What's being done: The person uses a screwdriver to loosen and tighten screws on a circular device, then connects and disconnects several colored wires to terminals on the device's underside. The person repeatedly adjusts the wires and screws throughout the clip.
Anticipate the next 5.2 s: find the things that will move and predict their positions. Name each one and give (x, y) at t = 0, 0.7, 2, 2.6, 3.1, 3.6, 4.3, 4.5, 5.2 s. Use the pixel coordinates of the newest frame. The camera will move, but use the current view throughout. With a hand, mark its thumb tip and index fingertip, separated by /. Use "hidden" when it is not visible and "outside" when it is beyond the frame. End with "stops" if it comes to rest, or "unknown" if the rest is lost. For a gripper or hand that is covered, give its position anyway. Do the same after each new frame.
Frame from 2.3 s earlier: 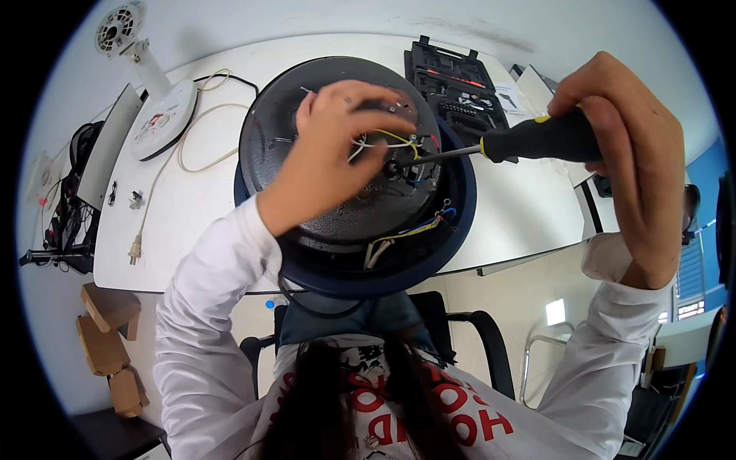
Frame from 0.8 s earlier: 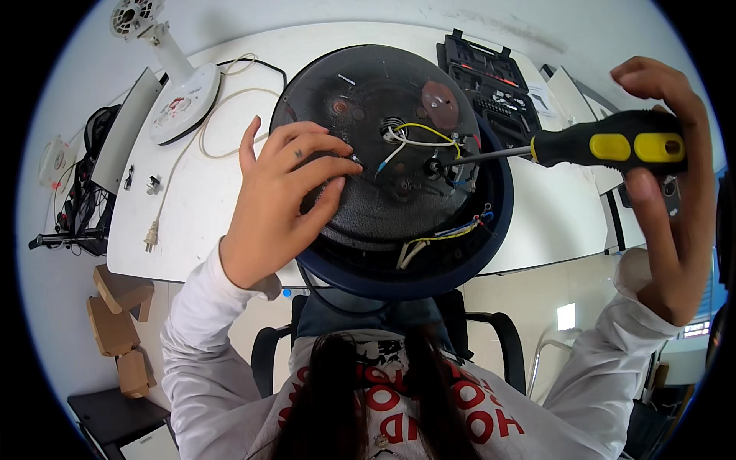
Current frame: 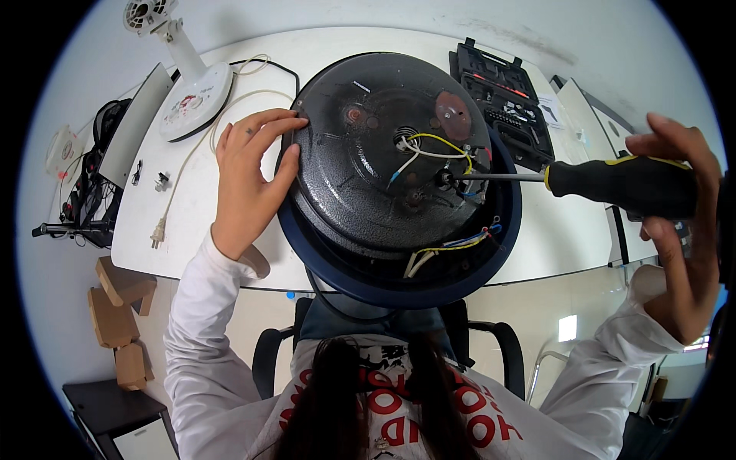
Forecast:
black and yellow screwdriver: (577, 179) (572, 183) (576, 181) (577, 180) (574, 176) (579, 173) (670, 240) (626, 213) (542, 217)
left hand: (293, 151)/(302, 124) (294, 153)/(303, 129) (325, 195)/(350, 180) (333, 198)/(360, 185) (381, 232)/(405, 218) (397, 222)/(421, 188) (337, 155)/(354, 104) (302, 102)/(296, 88) (316, 76)/(306, 73)
right hand: (643, 223)/(648, 121) (638, 224)/(645, 144) (627, 225)/(654, 121) (630, 216)/(659, 124) (624, 212)/(653, 122) (658, 217)/(685, 130) unknown

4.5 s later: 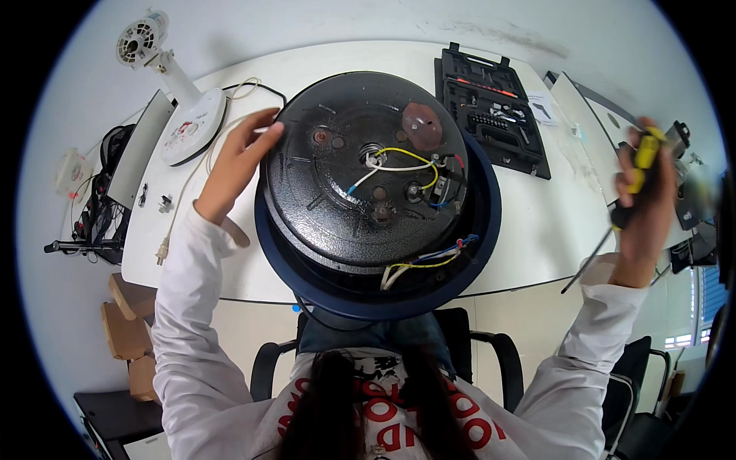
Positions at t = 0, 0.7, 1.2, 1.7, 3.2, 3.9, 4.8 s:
black and yellow screwdriver: (624, 210) (531, 222) (541, 227) (616, 229) (572, 248) (489, 236) (528, 271)
round black metal cooker pot: (363, 170) (358, 158) (359, 133) (361, 109) (362, 160) stops
red, blue and yellow wire bundle: (428, 259) (428, 259) (428, 259) (428, 259) (428, 259) (421, 259) (391, 243)
left hand: (281, 125)/(279, 111) (292, 99)/(289, 95) (283, 71)/(286, 65) (232, 60)/(234, 49) (301, 83)/(306, 87) (285, 99)/(277, 74) (394, 257)/(400, 244)
right hand: (662, 145)/(633, 113) (505, 187)/(500, 175) (521, 181)/(516, 173) (648, 180)/(639, 166) (606, 198)/(589, 189) (454, 253)/(454, 232) (483, 260)/(488, 238)

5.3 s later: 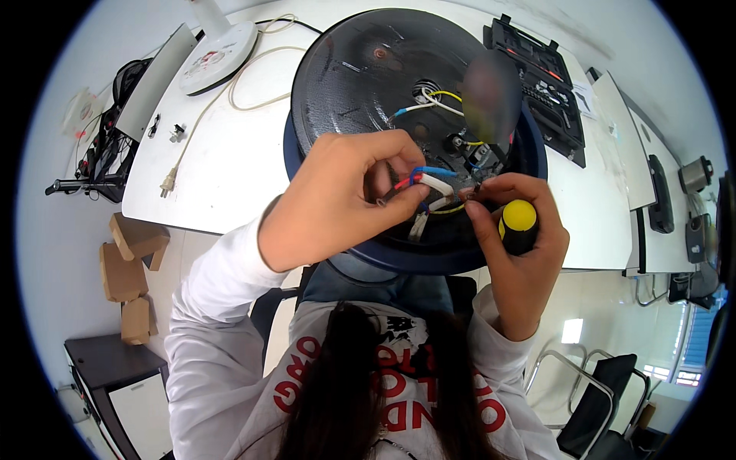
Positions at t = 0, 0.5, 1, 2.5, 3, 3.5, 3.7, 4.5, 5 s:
black and yellow screwdriver: (517, 231) (506, 228) (528, 229) (493, 210) (468, 177) (523, 205) (573, 219) (552, 216) (549, 216)
red, blue and yellow wire bundle: (435, 183) (447, 186) (447, 211) (419, 212) (428, 203) (423, 183) (427, 197) (436, 237) (401, 225)
left hand: (410, 192)/(415, 175) (432, 176)/(438, 152) (382, 176)/(387, 161) (350, 191)/(353, 172) (402, 173)/(398, 168) (380, 152)/(375, 150) (382, 171)/(386, 147) (456, 302)/(476, 257) (404, 200)/(413, 172)
right hand: (471, 205)/(487, 179) (460, 204)/(476, 191) (488, 205)/(504, 197) (441, 191)/(455, 174) (437, 154)/(452, 150) (470, 181)/(486, 146) (539, 193)/(546, 170) (523, 191)/(530, 177) (520, 192)/(530, 176)

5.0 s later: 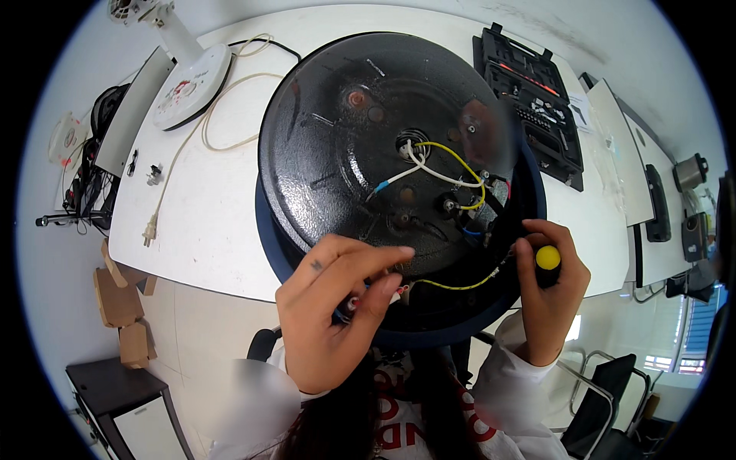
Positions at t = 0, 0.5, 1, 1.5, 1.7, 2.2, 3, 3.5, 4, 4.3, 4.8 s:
black and yellow screwdriver: (546, 269) (487, 237) (461, 196) (450, 189) (455, 193) (452, 194) (630, 260) (602, 282) (582, 280) (583, 280) (602, 312)
red, blue and yellow wire bundle: (389, 296) (375, 289) (388, 288) (391, 288) (392, 289) (390, 290) (390, 289) (406, 289) (409, 287) (411, 286) (386, 289)
white wire with blue terminal: (403, 174) (403, 174) (406, 189) (413, 191) (414, 194) (412, 193) (417, 188) (425, 186) (422, 189) (423, 191) (407, 191)
left hand: (390, 277)/(399, 250) (374, 232)/(364, 225) (374, 240)/(373, 229) (379, 241)/(379, 229) (386, 242)/(379, 223) (385, 243)/(384, 221) (380, 239)/(380, 223) (381, 235)/(393, 223) (376, 241)/(391, 228) (377, 242)/(392, 228) (352, 236)/(364, 226)
right hand: (516, 242)/(528, 226) (443, 236)/(428, 189) (418, 203)/(403, 177) (416, 201)/(401, 174) (417, 205)/(399, 180) (418, 206)/(395, 178) (610, 226)/(628, 188) (586, 256)/(597, 235) (560, 262)/(569, 239) (567, 260)/(574, 240) (671, 283)/(665, 278)

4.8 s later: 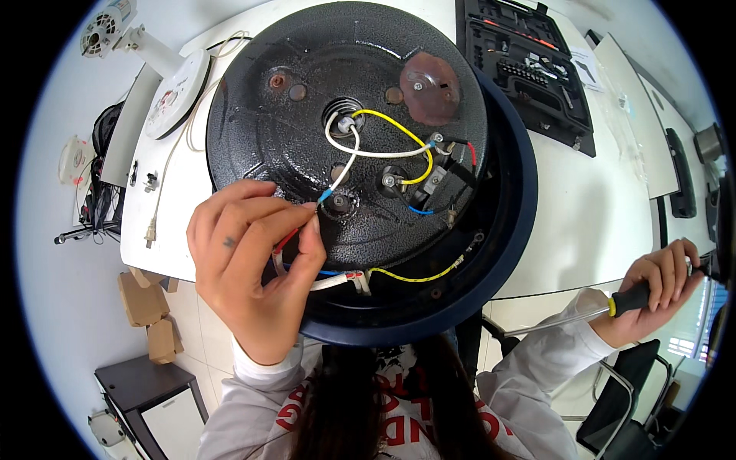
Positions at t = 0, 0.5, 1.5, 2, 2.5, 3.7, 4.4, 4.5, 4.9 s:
black and yellow screwdriver: (618, 304) (593, 257) (587, 259) (585, 261) (574, 264) (591, 258) stops
white wire with blue terminal: (346, 170) (345, 173) (345, 193) (348, 191) (331, 196) (362, 175) (367, 171) (368, 173) (376, 174)
left hand: (294, 225)/(295, 214) (303, 232)/(301, 218) (303, 253)/(300, 236) (307, 248)/(301, 234) (292, 257)/(289, 236) (301, 248)/(301, 231) (309, 252)/(307, 233) (306, 253)/(306, 234) (310, 258)/(311, 239)
right hand: (698, 273)/(692, 267) (634, 210)/(628, 232) (622, 216)/(620, 238) (621, 215)/(619, 237) (621, 219)/(617, 237) (621, 215)/(623, 234) (622, 209)/(622, 230) stops

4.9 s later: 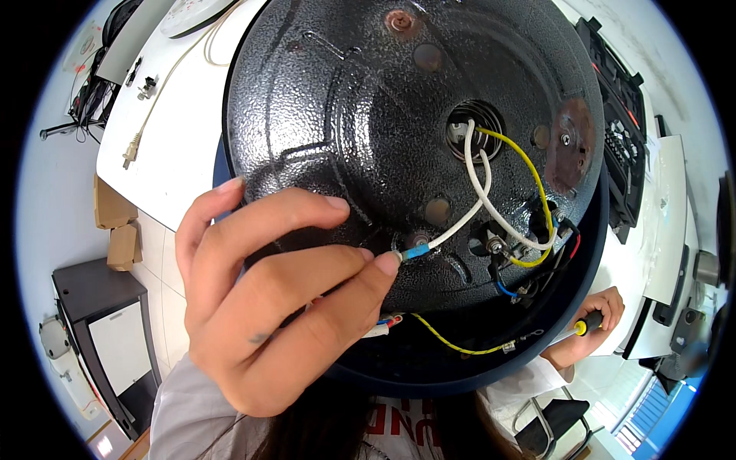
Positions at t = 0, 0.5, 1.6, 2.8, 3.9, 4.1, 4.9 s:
black and yellow screwdriver: (581, 328) (581, 326) (577, 310) (569, 305) (582, 269) (576, 254) (575, 235)
red, blue and yellow wire bundle: (381, 328) (368, 329) (372, 323) (373, 330) (366, 312) (365, 313) (370, 308)
white wire with blue terminal: (468, 215) (468, 215) (472, 201) (464, 200) (454, 196) (454, 198) (460, 191)
left hand: (341, 283)/(358, 274) (336, 276)/(358, 266) (365, 242)/(380, 235) (374, 256)/(383, 244) (379, 248)/(382, 236) (375, 242)/(381, 236) (391, 238)/(391, 222)
right hand: (623, 303)/(615, 320) (623, 302)/(615, 319) (626, 297)/(619, 308) (622, 295)/(614, 305) (624, 266)/(626, 249) (619, 252)/(619, 232) (593, 219)/(605, 213)

